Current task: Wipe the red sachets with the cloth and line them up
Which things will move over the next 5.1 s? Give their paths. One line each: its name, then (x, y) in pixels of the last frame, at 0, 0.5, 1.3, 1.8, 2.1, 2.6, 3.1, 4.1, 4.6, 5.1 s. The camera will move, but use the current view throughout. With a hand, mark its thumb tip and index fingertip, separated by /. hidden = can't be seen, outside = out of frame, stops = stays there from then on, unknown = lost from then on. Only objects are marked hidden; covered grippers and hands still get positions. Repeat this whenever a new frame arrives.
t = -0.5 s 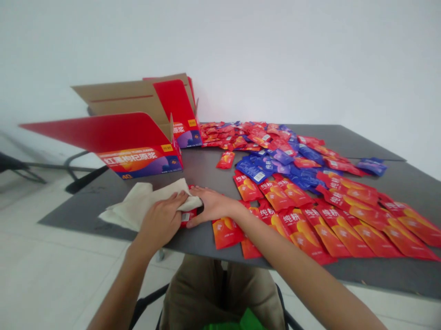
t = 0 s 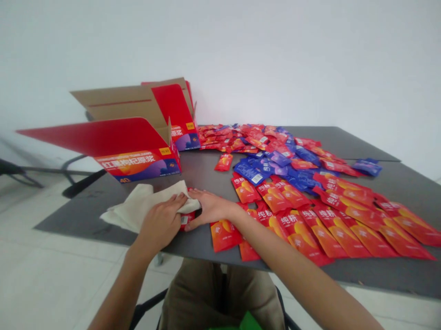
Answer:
white cloth: (147, 207) (145, 209) (146, 207) (145, 211) (145, 209) (145, 208) (145, 211) (138, 218) (141, 213) (146, 208)
red sachet: (187, 215) (184, 220) (187, 216) (183, 224) (187, 216) (186, 217) (182, 225) (188, 200) (186, 210) (187, 216)
left hand: (174, 216)/(186, 200) (173, 219)/(185, 202) (174, 216)/(185, 201) (172, 221)/(184, 203) (173, 217)/(185, 201) (173, 217)/(184, 201) (171, 221)/(184, 204) (169, 227)/(183, 209) (171, 222)/(184, 204) (172, 219)/(184, 202)

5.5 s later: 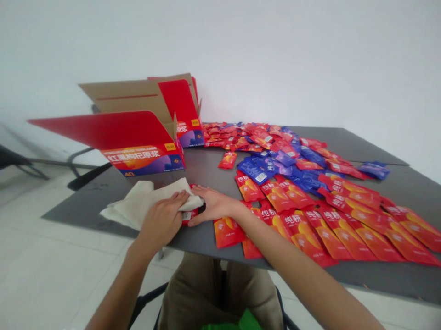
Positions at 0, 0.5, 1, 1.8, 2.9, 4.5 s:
white cloth: (148, 204) (151, 203) (150, 206) (151, 203) (145, 208) (114, 208)
red sachet: (189, 213) (189, 214) (187, 217) (189, 214) (190, 200) (187, 203)
left hand: (175, 215)/(187, 199) (175, 214)/(188, 199) (174, 217)/(187, 200) (175, 215)/(187, 199) (173, 218)/(186, 201) (146, 217)/(162, 201)
right hand: (189, 230)/(184, 191) (189, 230)/(183, 192) (189, 231)/(185, 191) (189, 231)/(185, 191) (189, 231)/(184, 191) (176, 225)/(179, 202)

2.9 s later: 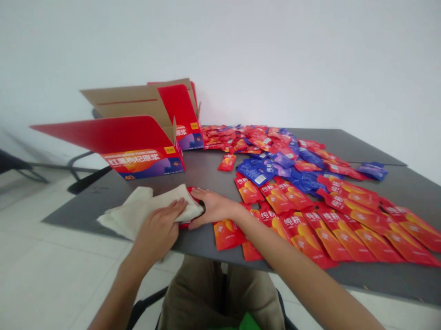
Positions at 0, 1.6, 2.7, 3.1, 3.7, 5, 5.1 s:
white cloth: (146, 211) (116, 211) (115, 213) (117, 212) (119, 212) (124, 212) (125, 212)
red sachet: (191, 204) (194, 204) (295, 196) (345, 192) stops
left hand: (174, 222)/(187, 204) (147, 220)/(163, 204) (149, 222)/(161, 203) (148, 221)/(162, 204) (149, 222)/(162, 204) stops
right hand: (190, 234)/(185, 194) (177, 229)/(180, 205) unknown

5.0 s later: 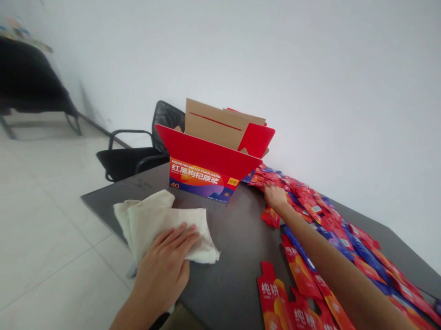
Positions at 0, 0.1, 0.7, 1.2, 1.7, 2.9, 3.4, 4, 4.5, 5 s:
white cloth: (162, 226) (163, 227) (163, 226) (161, 223) (200, 232) (205, 242) (205, 238) (209, 227) (208, 227) (207, 231)
red sachet: hidden hidden (240, 245) (230, 243) (236, 254) (243, 247) (246, 246) (234, 261) (234, 262) (233, 265)
left hand: (181, 259)/(202, 236) (181, 259)/(201, 236) (183, 255)/(202, 236) (184, 238)/(202, 223) (222, 258)/(240, 245) (219, 268)/(242, 252) (220, 263)/(240, 248) (226, 254)/(241, 242) (227, 255)/(240, 242) (225, 259)/(239, 242)

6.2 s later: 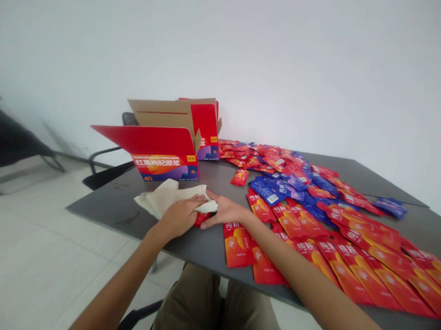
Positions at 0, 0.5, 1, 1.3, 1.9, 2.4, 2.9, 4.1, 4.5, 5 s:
white cloth: (172, 199) (175, 196) (174, 197) (173, 198) (174, 199) (172, 204) (169, 208) (175, 201) (175, 197) (173, 202)
red sachet: (202, 216) (200, 216) (200, 217) (200, 217) (199, 219) (198, 223) (208, 205) (200, 220) (201, 217) (199, 221)

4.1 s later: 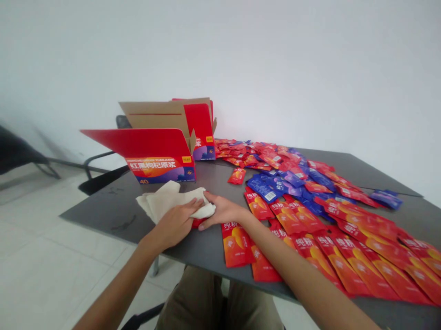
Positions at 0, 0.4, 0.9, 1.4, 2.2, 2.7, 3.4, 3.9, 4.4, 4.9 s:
white cloth: (172, 203) (172, 199) (170, 204) (167, 211) (170, 206) (165, 213) (170, 204) (168, 210) (163, 214) (168, 205)
red sachet: (198, 220) (199, 218) (197, 221) (206, 203) (197, 224) (206, 204) (199, 220) (207, 204) (206, 202) (198, 220)

